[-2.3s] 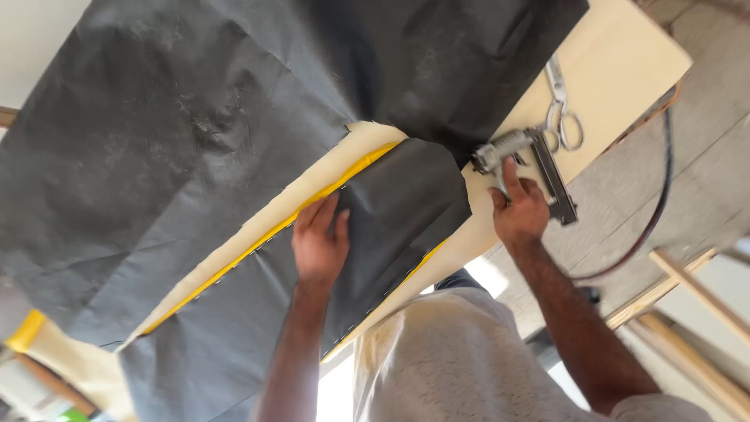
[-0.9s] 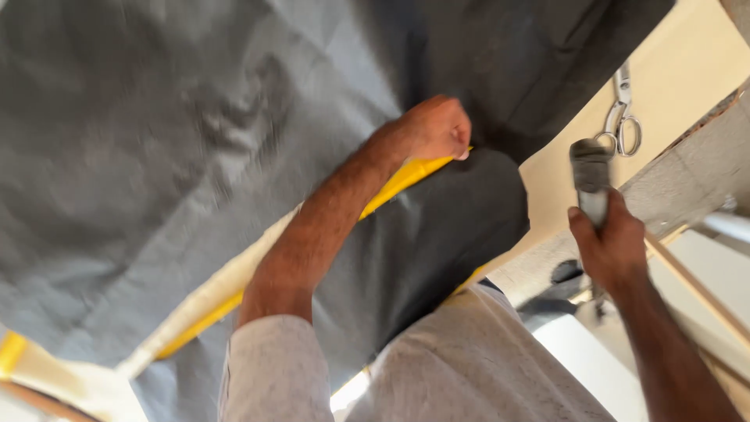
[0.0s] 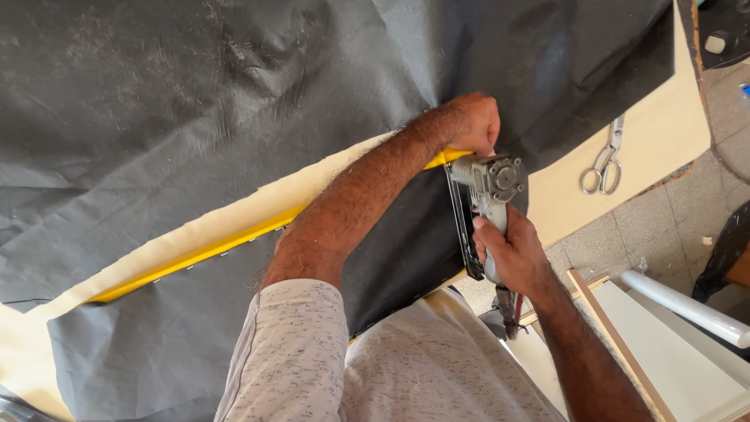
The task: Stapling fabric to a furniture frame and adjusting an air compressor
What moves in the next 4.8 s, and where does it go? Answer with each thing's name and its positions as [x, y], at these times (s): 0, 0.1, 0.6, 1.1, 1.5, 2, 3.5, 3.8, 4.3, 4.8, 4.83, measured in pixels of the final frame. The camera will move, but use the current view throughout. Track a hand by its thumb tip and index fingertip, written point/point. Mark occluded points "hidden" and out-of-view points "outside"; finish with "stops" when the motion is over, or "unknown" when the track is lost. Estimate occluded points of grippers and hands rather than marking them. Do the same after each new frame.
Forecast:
pneumatic staple gun: [487, 209] [491, 211] [566, 314] [542, 310] [545, 310] [539, 309] [560, 198] stops
black fabric on yellow-edged panel: [258, 305] [255, 300] [318, 268] [373, 274] [386, 267] [370, 280] [392, 267] [418, 268] [408, 272] stops
left hand: [491, 156]/[489, 152] [492, 156]/[490, 152] [509, 245]/[530, 225] [498, 238]/[513, 239] [502, 225]/[505, 225] [482, 241]/[492, 231] [479, 171]/[487, 156] [481, 165]/[499, 158] [485, 185]/[509, 174] [480, 184]/[501, 176] [480, 185]/[500, 177]
right hand: [477, 218]/[476, 235] [484, 224]/[482, 241] [552, 324]/[555, 335] [531, 332]/[533, 319] [538, 331]/[540, 301] [539, 344]/[535, 328] [500, 241]/[513, 245] [512, 239]/[516, 230] [498, 220]/[520, 208] [496, 220]/[515, 208] [497, 218]/[513, 208]

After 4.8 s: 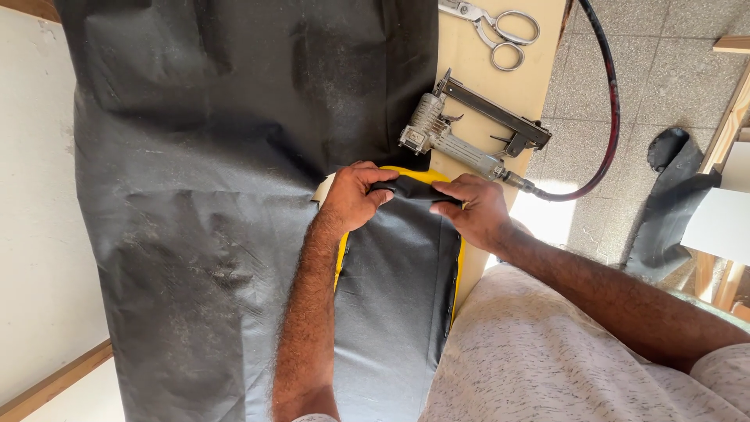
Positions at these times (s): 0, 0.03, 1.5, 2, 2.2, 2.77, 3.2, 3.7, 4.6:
pneumatic staple gun: [466, 130] [466, 130] [452, 184] [445, 105] [435, 110] [446, 116] [446, 116] [446, 116] [433, 117]
black fabric on yellow-edged panel: [387, 319] [387, 319] [388, 336] [403, 315] [391, 319] [384, 323] [386, 329] [387, 328] [377, 331]
left hand: [393, 195]/[399, 174] [393, 195]/[399, 175] [396, 168]/[391, 173] [396, 165]/[387, 167] [394, 168]/[392, 173] [432, 189]/[431, 186] [434, 190]/[430, 191] [436, 184]/[432, 187] [469, 226]/[436, 195]
right hand: [431, 206]/[433, 183] [430, 204]/[434, 184] [458, 213]/[468, 205] [459, 151]/[436, 105] [455, 147]/[452, 145] [442, 207]/[449, 184] [432, 212]/[439, 202] [449, 223]/[461, 208] [471, 152]/[470, 143]

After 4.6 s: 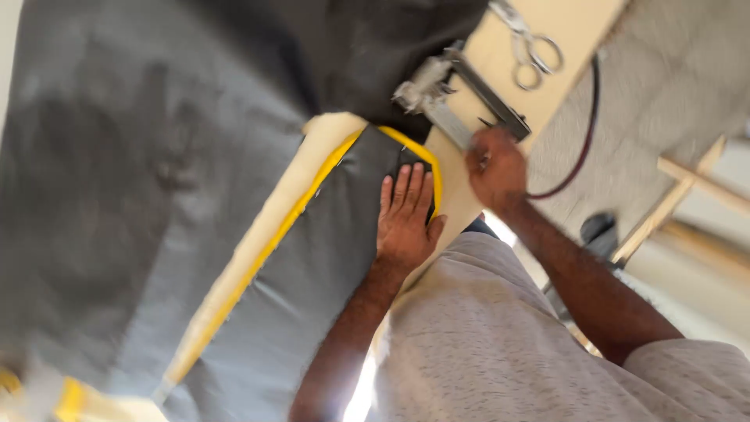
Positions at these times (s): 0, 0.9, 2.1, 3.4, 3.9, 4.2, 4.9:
pneumatic staple gun: [454, 103] [484, 152] [494, 218] [492, 91] [492, 91] [492, 91] [487, 103]
black fabric on yellow-edged panel: [302, 293] [302, 293] [302, 293] [313, 326] [307, 320] [304, 320] [305, 326]
left hand: [445, 214]/[431, 173] [506, 191]/[452, 187] [453, 252]/[449, 248] [370, 146]/[363, 142] [375, 148]/[369, 135] [374, 144]/[368, 143] [383, 145]/[381, 135]
right hand: [471, 150]/[474, 141] [506, 162]/[505, 154] [498, 222]/[499, 214] [387, 134]/[376, 129] [379, 138]/[380, 139] [380, 137]/[382, 138] [508, 149]/[482, 88]

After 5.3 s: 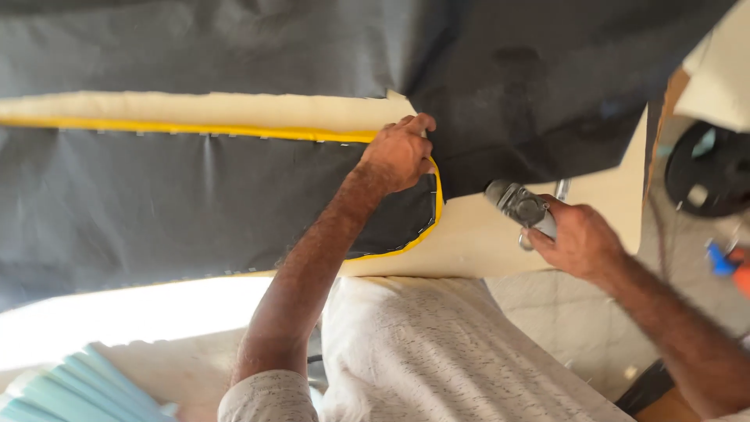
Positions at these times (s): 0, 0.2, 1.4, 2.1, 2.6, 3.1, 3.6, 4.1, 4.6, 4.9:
pneumatic staple gun: [524, 209] [510, 199] [476, 146] [454, 137] [451, 122] [443, 151] [317, 196] [262, 206] stops
black fabric on yellow-edged panel: [187, 202] [196, 203] [204, 214] [196, 219] [192, 210] [218, 194] [218, 194] [218, 194] [170, 193] [152, 195]
left hand: [430, 167]/[422, 164] [434, 167]/[426, 136] [389, 127]/[387, 115] [365, 129]/[368, 115] [353, 129]/[358, 117] [363, 176]/[352, 153] [190, 255]/[139, 227] outside [4, 297]/outside [9, 300]/outside
right hand: [530, 233]/[533, 201] [545, 199]/[504, 172] [485, 148]/[475, 142] [460, 144]/[460, 135] [469, 133]/[472, 119] [468, 173]/[436, 139] [320, 226]/[304, 211] [19, 167]/outside outside outside

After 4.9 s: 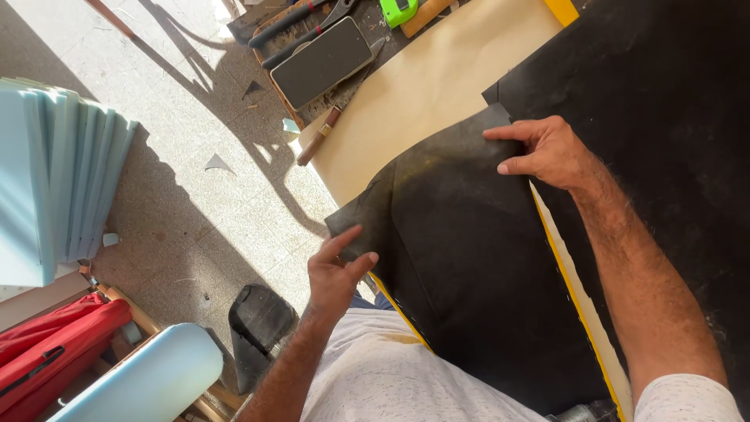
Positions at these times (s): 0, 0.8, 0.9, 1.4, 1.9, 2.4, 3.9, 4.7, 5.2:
pneumatic staple gun: [585, 415] [585, 415] [585, 415] [585, 415] outside outside [460, 202] [416, 237] [549, 362]
black fabric on yellow-edged panel: [492, 287] [487, 295] [485, 295] [479, 293] [489, 301] [503, 299] [464, 312] [464, 322] [507, 300]
left hand: [368, 250]/[353, 226] [360, 222]/[348, 217] [353, 217]/[347, 225] [352, 205]/[341, 235] [480, 267]/[490, 206] [478, 242]/[480, 178] [419, 189]/[405, 161] [369, 208]/[378, 200] [415, 184]/[416, 168]
right hand: [502, 171]/[494, 132] [491, 149]/[492, 133] [489, 147]/[491, 137] [484, 134]/[496, 143] [481, 134]/[493, 141] outside/[600, 401] [455, 207]/[458, 241] [413, 247]/[418, 280] [546, 353]/[584, 339]

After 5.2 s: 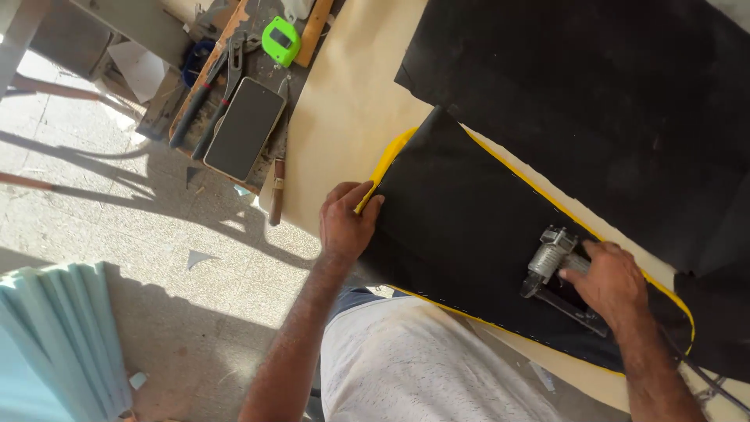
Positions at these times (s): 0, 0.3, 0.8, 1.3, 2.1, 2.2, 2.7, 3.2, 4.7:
pneumatic staple gun: [568, 279] [588, 278] [588, 278] [588, 278] [588, 278] [588, 278] [588, 278] [588, 278] [483, 166]
black fabric on yellow-edged panel: [504, 252] [525, 253] [534, 248] [531, 247] [534, 247] [534, 246] [531, 246] [533, 249] [510, 264]
left hand: [378, 197]/[372, 184] [429, 150]/[422, 122] [421, 147]/[437, 131] [430, 155]/[436, 144] [441, 155]/[442, 136] [441, 156]/[442, 137] [436, 144]/[439, 136] [443, 131]/[441, 130] [441, 124]/[439, 127]
right hand: [562, 274]/[586, 244] [484, 182]/[485, 164] [454, 147]/[449, 133] [447, 151]/[444, 147] [448, 151]/[452, 137] [447, 147]/[453, 132] [445, 139]/[448, 135] [444, 136]/[450, 140] [471, 179]/[474, 182]

